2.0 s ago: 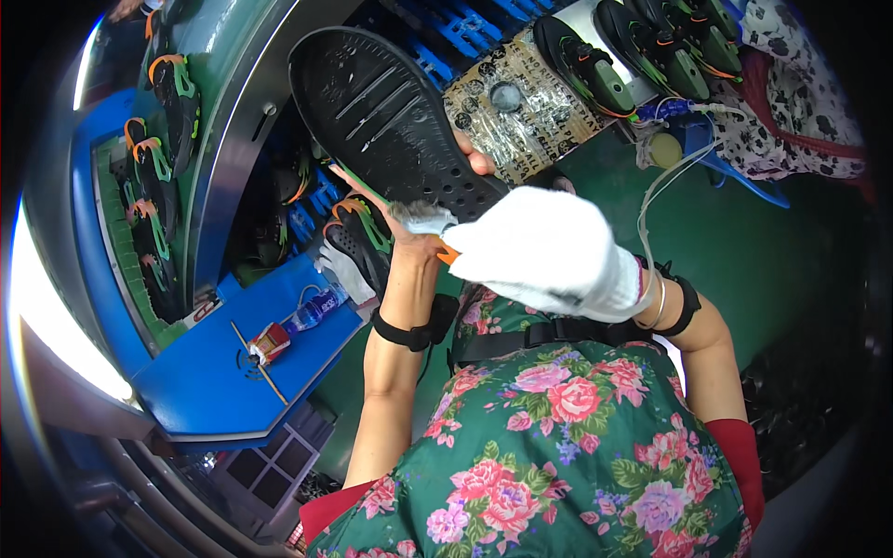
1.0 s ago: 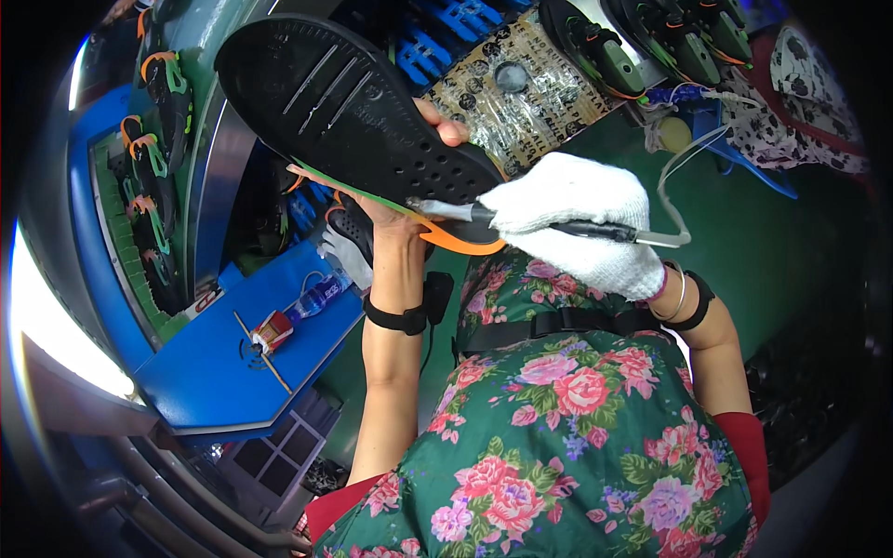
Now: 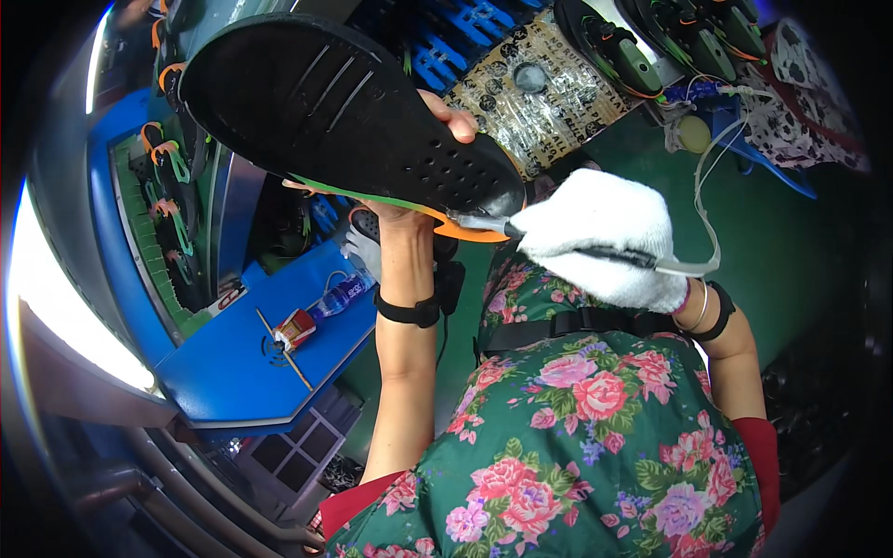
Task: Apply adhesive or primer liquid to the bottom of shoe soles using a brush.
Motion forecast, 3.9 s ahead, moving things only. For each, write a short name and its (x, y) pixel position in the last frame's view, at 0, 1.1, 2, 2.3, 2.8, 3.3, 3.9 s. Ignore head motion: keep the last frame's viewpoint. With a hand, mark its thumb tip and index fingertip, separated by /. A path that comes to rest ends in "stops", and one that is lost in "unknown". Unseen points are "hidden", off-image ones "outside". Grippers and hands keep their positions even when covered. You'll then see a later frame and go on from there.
glue brush with feed tube: (513, 230) (522, 223) (525, 249) (533, 219) (518, 278) (521, 241) (530, 133)
black sole with orange-green trim: (360, 126) (391, 119) (403, 115) (398, 115) (458, 116) (510, 120) (498, 127)
left hand: (294, 183)/(424, 106) (302, 178)/(447, 95) (315, 174)/(468, 101) (309, 165)/(456, 94) (330, 105)/(500, 73) (422, 81)/(521, 100) (460, 127)/(505, 109)
right hand: (543, 254)/(534, 237) (552, 264)/(540, 243) (553, 269)/(546, 249) (558, 252)/(547, 234) (555, 289)/(541, 282) (561, 272)/(521, 274) (571, 150)/(555, 133)

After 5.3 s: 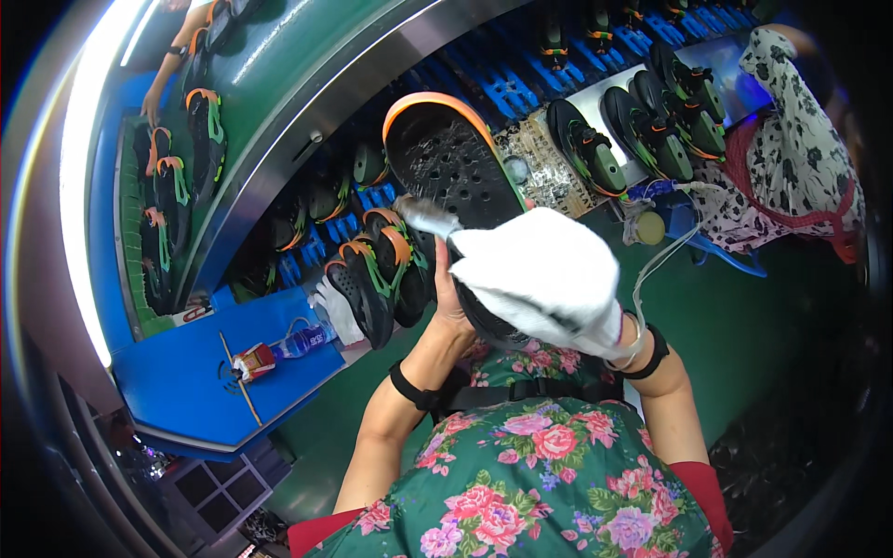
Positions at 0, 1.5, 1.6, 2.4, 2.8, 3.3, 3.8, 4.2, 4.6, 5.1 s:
glue brush with feed tube: (460, 234) (471, 327) (472, 321) (466, 320) (468, 302) (479, 260) (528, 252) (585, 250) (598, 250) (574, 221)
black sole with orange-green trim: (467, 209) (413, 185) (414, 185) (440, 201) (454, 181) (442, 216) (235, 96) hidden hidden hidden
black sole with orange-green trim: hidden hidden hidden hidden hidden hidden outside outside outside (346, 27)
left hand: (433, 231)/(507, 211) (352, 198)/(479, 159) (352, 198)/(478, 159) (365, 180)/(476, 179) (391, 169)/(478, 161) (378, 232)/(459, 206) (213, 170)/(260, 117) outside outside (276, 89)/(279, 73)
right hand: (496, 278)/(471, 248) (499, 338)/(492, 330) (501, 332)/(497, 323) (500, 355)/(480, 346) (496, 340)/(489, 327) (515, 266)/(506, 247) (545, 256)/(538, 239) (607, 256)/(596, 240) (612, 258)/(606, 241) (593, 224)/(577, 210)

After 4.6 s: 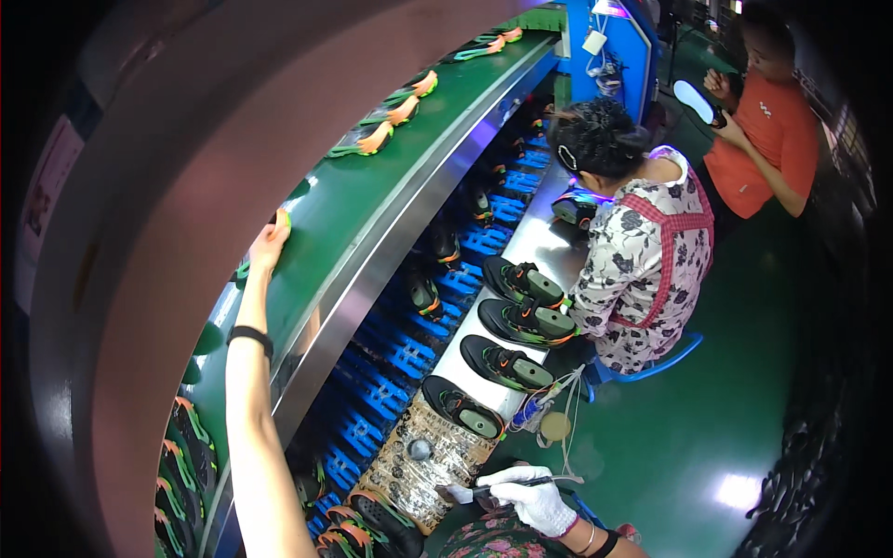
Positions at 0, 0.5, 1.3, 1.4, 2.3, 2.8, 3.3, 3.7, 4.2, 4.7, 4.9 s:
glue brush with feed tube: (481, 491) (435, 494) (362, 527) (362, 527) (345, 506) (353, 533) (369, 521) (383, 539) (389, 533) stops
black sole with orange-green trim: (279, 223) (249, 409) (387, 526) (391, 521) (387, 521) (367, 504) (365, 503) (353, 504) (335, 502) (325, 498) (323, 495)
left hand: (286, 227)/(278, 231) (227, 445)/(224, 430) (354, 531)/(380, 502) (346, 522)/(374, 493) (351, 530)/(385, 493) (352, 519)/(391, 495) (340, 518)/(389, 490) (317, 518)/(388, 498) (302, 514)/(360, 486) (289, 519)/(350, 484) (285, 519)/(349, 483)
right hand: (496, 490)/(486, 481) (448, 490)/(435, 485) (384, 533)/(370, 517) (384, 534)/(371, 521) (379, 542)/(348, 529) (377, 553)/(357, 545) (394, 548)/(371, 540) (402, 553)/(385, 549) (410, 551)/(394, 546) stops

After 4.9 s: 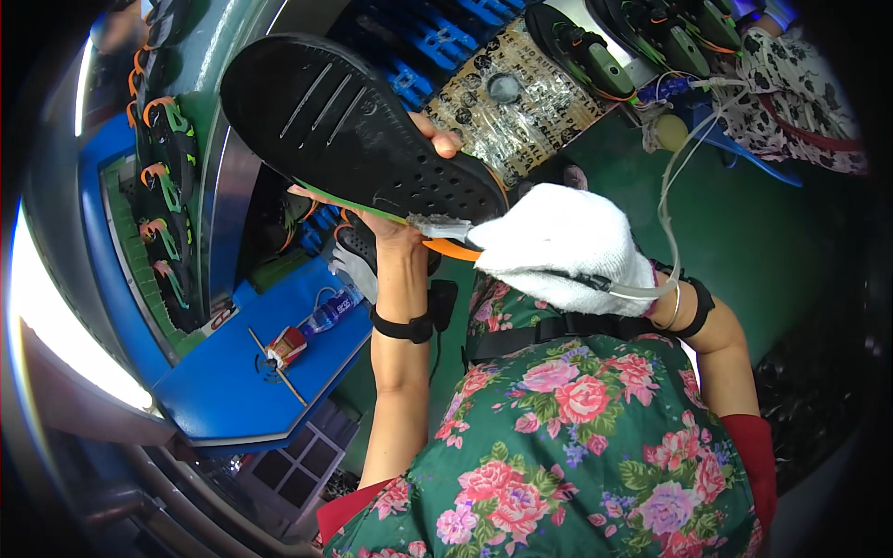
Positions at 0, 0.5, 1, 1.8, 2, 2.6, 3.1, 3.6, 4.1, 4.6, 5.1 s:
glue brush with feed tube: (476, 234) (493, 222) (497, 227) (516, 214) (514, 237) (508, 242) (503, 231) (521, 147) (526, 154) (485, 142) (483, 126)
black sole with orange-green trim: (360, 142) (351, 144) (349, 136) (381, 128) (392, 126) (463, 121) (490, 132) (491, 146) (484, 146) (495, 140) (450, 144)
left hand: (286, 212)/(408, 123) (295, 188)/(408, 127) (321, 164)/(409, 121) (304, 188)/(431, 111) (311, 185)/(445, 112) (344, 112)/(484, 81) (424, 90)/(502, 112) (469, 151)/(510, 134) (419, 192)/(484, 146) (452, 178)/(524, 146) (405, 170)/(493, 113)
right hand: (507, 267)/(492, 253) (522, 244)/(514, 230) (522, 258)/(512, 240) (542, 238)/(538, 221) (543, 252)/(535, 238) (542, 289)/(521, 266) (534, 267)/(515, 262) (556, 160)/(541, 145) (556, 184)/(550, 171) (527, 213)/(481, 173) (526, 203)/(491, 177)

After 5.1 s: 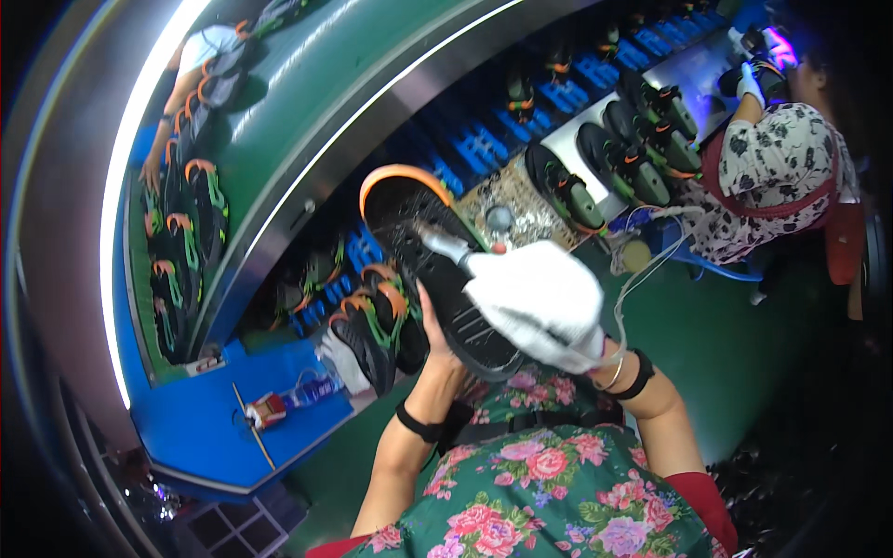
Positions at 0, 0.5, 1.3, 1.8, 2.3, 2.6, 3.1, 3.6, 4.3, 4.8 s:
glue brush with feed tube: (470, 261) (454, 325) (473, 318) (468, 364) (464, 337) (460, 350) (481, 285) (565, 275) (511, 290) (501, 304)
black sole with orange-green trim: (444, 268) (412, 223) (396, 238) (435, 237) (475, 227) (473, 226) (459, 270) (352, 160) (323, 58) (323, 58)
left hand: (407, 283)/(480, 246) (381, 243)/(465, 208) (355, 252)/(429, 197) (367, 235)/(476, 220) (405, 232)/(451, 224) (406, 232)/(451, 227) (416, 273)/(481, 266) (249, 212)/(375, 122) (206, 252)/(160, 285) (231, 124)/(205, 108)
right hand: (493, 318)/(471, 298) (481, 344)/(464, 331) (489, 352)/(479, 340) (491, 370)/(482, 362) (489, 370)/(467, 363) (485, 371)/(476, 365) (501, 291)/(492, 277) (580, 283)/(573, 267) (528, 289)/(522, 275) (520, 299)/(513, 286)

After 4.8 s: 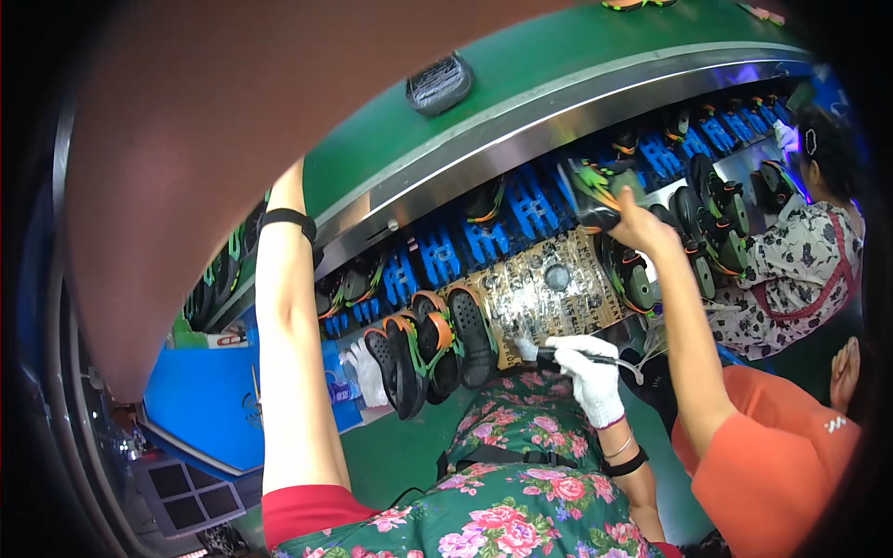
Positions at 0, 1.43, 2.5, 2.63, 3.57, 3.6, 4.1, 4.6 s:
glue brush with feed tube: (547, 356) (504, 364) (487, 407) (482, 400) (438, 348) (434, 357) (439, 374) (445, 376)
black sole with orange-green trim: hidden (307, 209) (482, 386) (483, 379) (474, 380) (476, 380) (468, 380) (463, 347)
left hand: (325, 112)/(303, 88) (298, 268)/(262, 254) (443, 356)/(496, 365) (439, 353)/(498, 357) (418, 365)/(481, 341) (422, 366)/(486, 345) (419, 371)/(487, 350) (418, 352)/(479, 344)
right hand: (565, 355)/(562, 342) (520, 363)/(511, 353) (505, 404)/(491, 393) (500, 397)/(485, 387) (459, 398)/(438, 388) (458, 401)/(437, 391) (463, 408)/(437, 391) (464, 412)/(445, 395)

